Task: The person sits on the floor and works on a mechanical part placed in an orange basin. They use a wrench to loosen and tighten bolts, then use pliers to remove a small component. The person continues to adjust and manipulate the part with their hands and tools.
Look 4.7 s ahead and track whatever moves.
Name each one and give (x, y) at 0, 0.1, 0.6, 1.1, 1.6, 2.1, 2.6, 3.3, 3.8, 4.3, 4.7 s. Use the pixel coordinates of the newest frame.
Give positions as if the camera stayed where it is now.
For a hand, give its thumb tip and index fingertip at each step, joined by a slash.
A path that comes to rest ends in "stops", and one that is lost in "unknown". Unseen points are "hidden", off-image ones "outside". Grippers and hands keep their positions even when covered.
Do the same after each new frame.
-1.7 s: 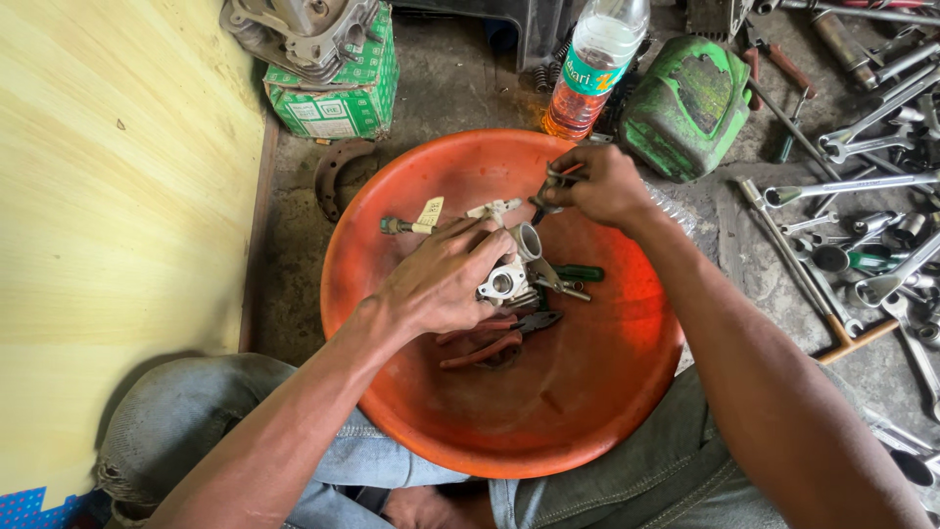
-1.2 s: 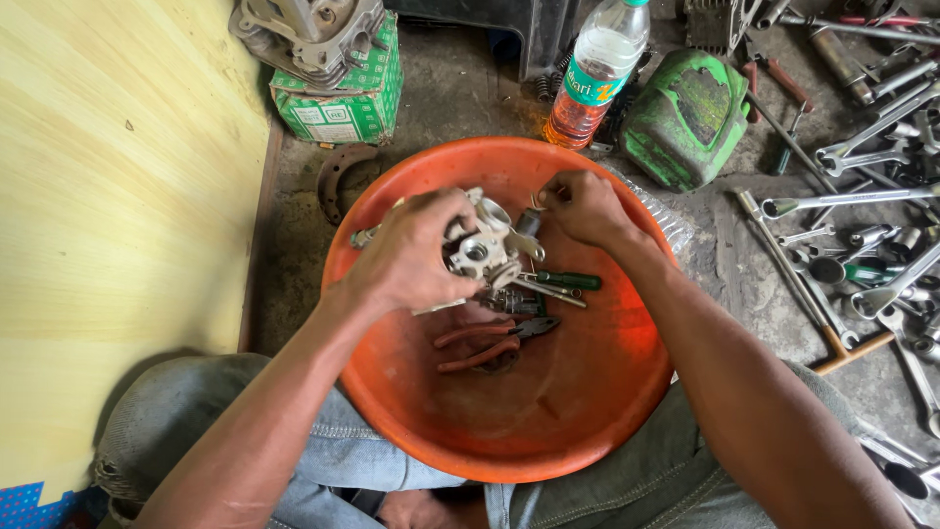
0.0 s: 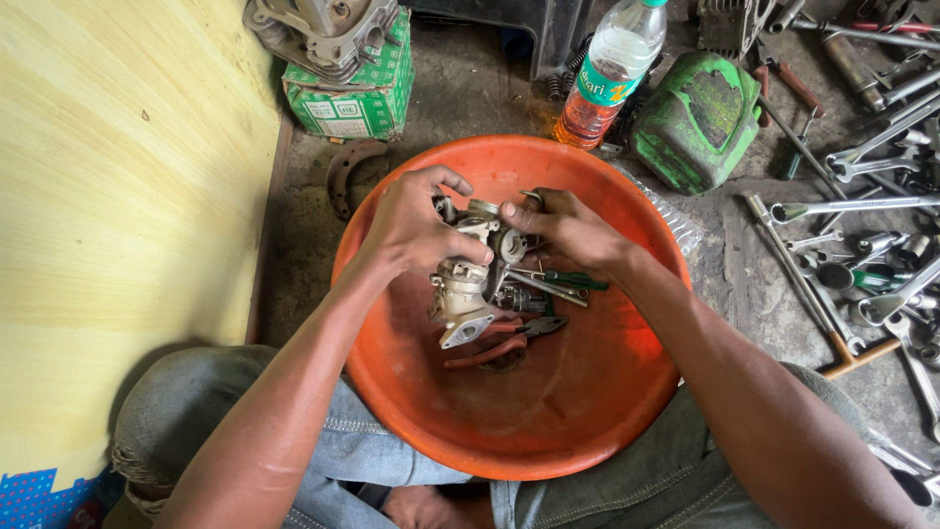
metal throttle body with tagged cable: (467, 272) (466, 271) (469, 298) (472, 305) (456, 314) (451, 318) (442, 317) (484, 303) stops
left hand: (479, 255)/(463, 200) (489, 257)/(461, 205) (474, 250)/(431, 239) (467, 255)/(438, 266) (457, 265)/(413, 273) (454, 269)/(430, 282) (442, 268)/(417, 280) (467, 261)/(445, 222) (460, 278)/(482, 263) stops
right hand: (509, 205)/(504, 216) (504, 203)/(526, 213) (532, 230)/(547, 246) (530, 257)/(517, 239) (543, 257)/(517, 229) (457, 270)/(461, 263) (467, 264)/(447, 237) (525, 236)/(517, 216) (507, 257)/(504, 245) (507, 263)/(511, 255) (511, 281)/(510, 273)

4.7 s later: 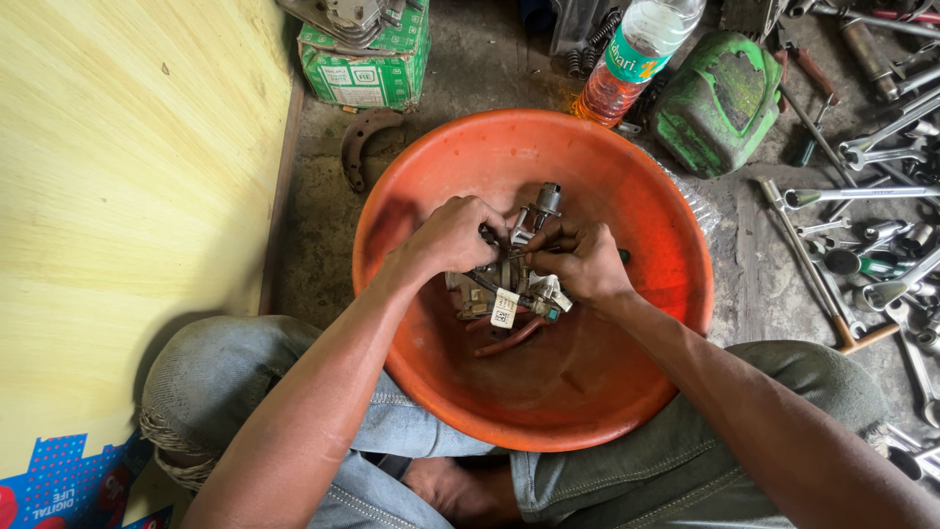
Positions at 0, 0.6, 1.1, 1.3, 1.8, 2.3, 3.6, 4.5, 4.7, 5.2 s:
left hand: (479, 255)/(500, 242) (504, 266)/(497, 251) (508, 269)/(506, 236) (510, 269)/(507, 220) (491, 272)/(509, 235) (503, 247)/(502, 227) (464, 251)/(469, 241) (481, 257)/(507, 240) (482, 253)/(503, 239) (498, 246)/(510, 241)
right hand: (534, 260)/(533, 252) (532, 255)/(532, 232) (534, 239)/(527, 249) (529, 237)/(519, 246) (522, 231)/(528, 241) (508, 240)/(523, 235) (516, 274)/(512, 259) (532, 288)/(535, 280) (534, 287)/(537, 277) (508, 287)/(509, 278)

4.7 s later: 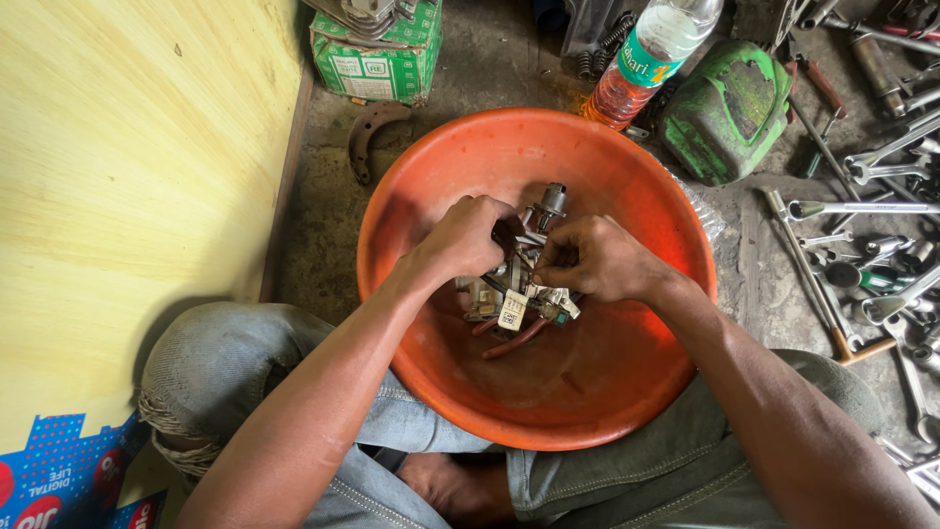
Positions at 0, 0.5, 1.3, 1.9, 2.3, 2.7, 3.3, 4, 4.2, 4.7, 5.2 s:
metal throttle body with tagged cable: (511, 284) (507, 285) (514, 284) (515, 289) (523, 289) (542, 283) stops
left hand: (490, 246)/(512, 233) (507, 240)/(520, 236) (496, 249)/(519, 224) (489, 268)/(506, 247) (499, 276)/(508, 264) (511, 272)/(507, 274) (513, 282)/(523, 272) (519, 276)/(509, 278) (535, 261)/(513, 259) (502, 258)/(510, 269) (521, 277)/(543, 269)
right hand: (542, 282)/(546, 273) (516, 281)/(518, 272) (506, 251)/(516, 259) (504, 257)/(510, 235) (512, 263)/(508, 239) (537, 261)/(529, 243) (537, 256)/(526, 239) (542, 254)/(527, 237) (540, 255)/(525, 235) (537, 261)/(530, 242) (545, 256)/(530, 241)

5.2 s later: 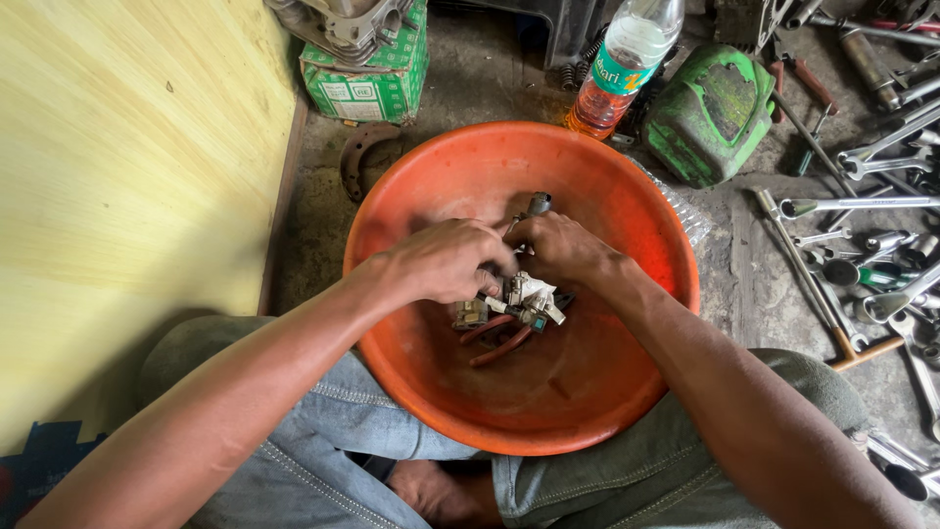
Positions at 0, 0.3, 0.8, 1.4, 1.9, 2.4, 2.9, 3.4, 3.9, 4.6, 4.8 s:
left hand: (492, 286)/(513, 276) (507, 279)/(494, 276) (507, 266)/(513, 258) (474, 281)/(499, 271) (514, 280)/(502, 273) (489, 285)/(483, 282) (504, 297)/(488, 295) (502, 287)/(515, 282) (509, 245)/(515, 223) (505, 285)/(472, 290) (488, 292)/(513, 276)

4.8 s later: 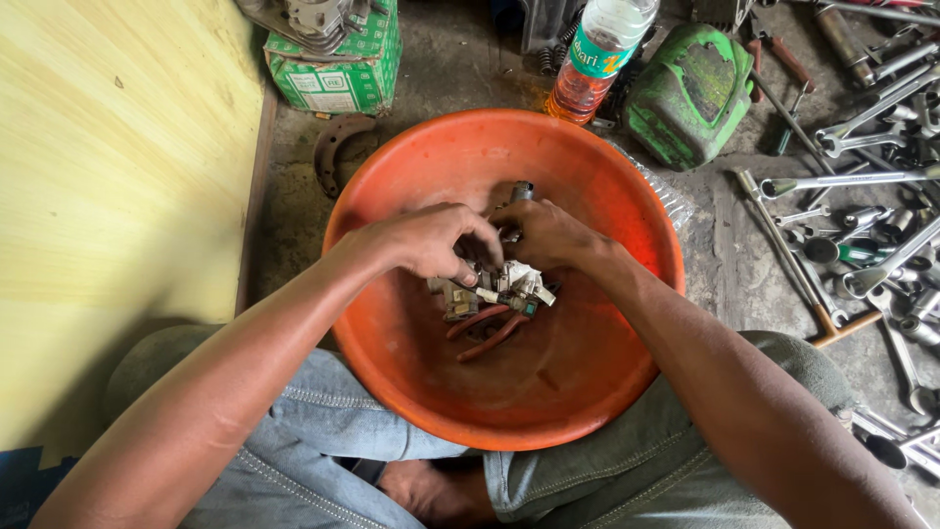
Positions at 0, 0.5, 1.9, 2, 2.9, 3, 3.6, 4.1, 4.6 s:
left hand: (470, 285)/(495, 269) (479, 253)/(487, 246) (482, 273)/(494, 275) (483, 263)/(497, 268) (492, 275)/(476, 277) (491, 280)/(475, 274) (504, 256)/(503, 245) (473, 269)/(482, 266) (477, 261)/(463, 270)

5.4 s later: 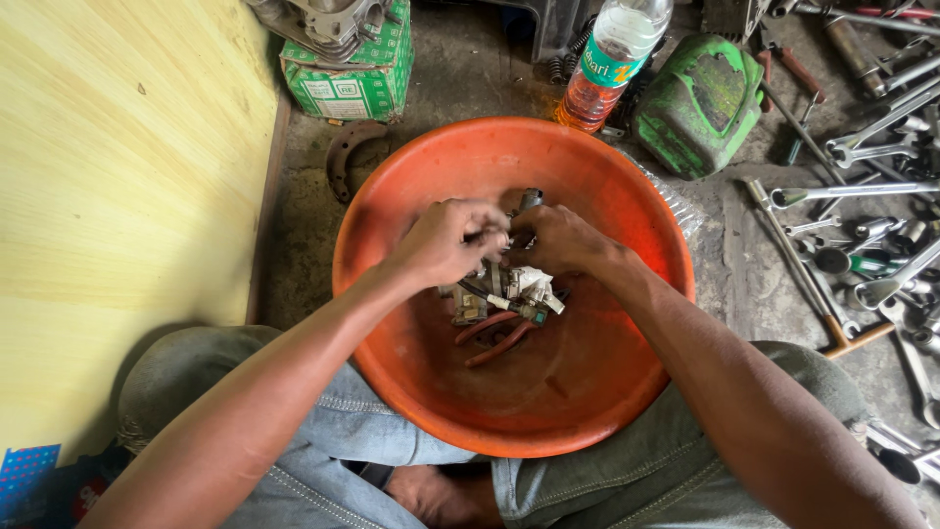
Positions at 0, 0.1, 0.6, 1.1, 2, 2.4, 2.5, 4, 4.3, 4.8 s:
metal throttle body with tagged cable: (502, 287) (501, 287) (505, 290) (507, 286) (499, 279) (508, 278) (509, 274) (440, 206) (447, 215) (462, 240)
slim steel spanner: hidden hidden hidden hidden hidden hidden hidden (515, 250) (525, 266) (533, 240)
left hand: (499, 242)/(500, 237) (503, 261)/(507, 259) (499, 255)/(484, 258) (495, 263)/(506, 252) (508, 209)/(493, 207) (476, 299)/(499, 250) (468, 288)/(491, 255) (396, 183)/(408, 187) (406, 191)/(416, 193) (422, 217)/(431, 220)
right hand: (503, 264)/(503, 242) (503, 264)/(502, 244) (505, 265)/(505, 242) (507, 265)/(507, 245) (502, 239)/(490, 220) (532, 227)/(525, 210) (531, 227)/(524, 212) (542, 274)/(525, 239) (548, 288)/(539, 267) (569, 248)/(540, 222)

